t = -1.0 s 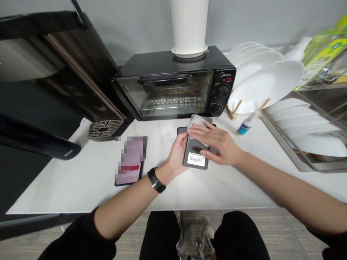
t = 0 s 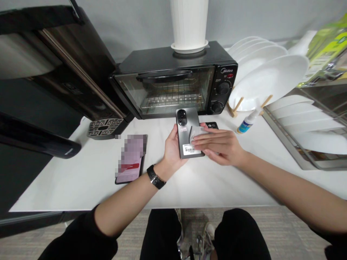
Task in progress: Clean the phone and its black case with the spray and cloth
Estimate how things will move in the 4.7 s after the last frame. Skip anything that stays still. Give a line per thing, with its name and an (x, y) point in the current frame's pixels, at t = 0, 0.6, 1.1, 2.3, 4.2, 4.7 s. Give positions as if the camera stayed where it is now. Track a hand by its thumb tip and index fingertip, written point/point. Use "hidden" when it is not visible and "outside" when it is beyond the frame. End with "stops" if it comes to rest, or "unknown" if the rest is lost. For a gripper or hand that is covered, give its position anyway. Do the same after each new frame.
gray phone with barcode sticker: (194, 136) (192, 134) hidden (198, 141) (193, 136) (199, 144)
small light gray cleaning cloth: (197, 136) (193, 142) (190, 144) (190, 135) (193, 139) (200, 128)
right hand: (203, 153)/(191, 150) (202, 160)/(189, 156) (200, 164)/(185, 154) (197, 162)/(185, 147) (198, 164)/(184, 153) (196, 154)/(187, 134)

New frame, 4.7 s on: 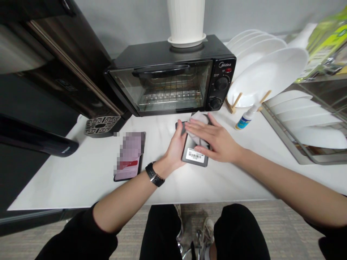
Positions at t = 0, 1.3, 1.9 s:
gray phone with barcode sticker: (197, 141) (191, 132) (200, 141)
small light gray cleaning cloth: (198, 124) (193, 137) hidden
left hand: (181, 121)/(202, 124) (174, 119)/(196, 119) (193, 128)/(206, 129)
right hand: (194, 150)/(184, 130) (197, 158)/(184, 154) (206, 130)/(197, 109)

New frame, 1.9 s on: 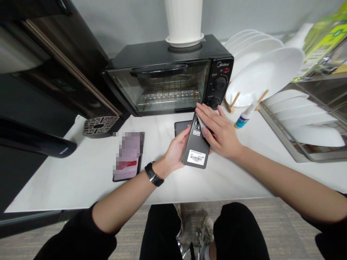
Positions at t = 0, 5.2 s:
left hand: (191, 128)/(204, 129) (199, 131)/(200, 134)
right hand: (204, 130)/(196, 109) (195, 158)/(185, 151)

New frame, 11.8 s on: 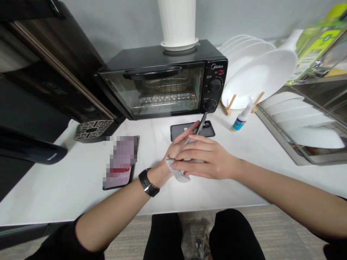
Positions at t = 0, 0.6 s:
gray phone with barcode sticker: (191, 142) (194, 149)
small light gray cleaning cloth: (178, 170) (205, 131)
left hand: (196, 139)/(197, 131) (196, 138)/(209, 147)
right hand: (186, 168)/(175, 163) (207, 135)/(204, 132)

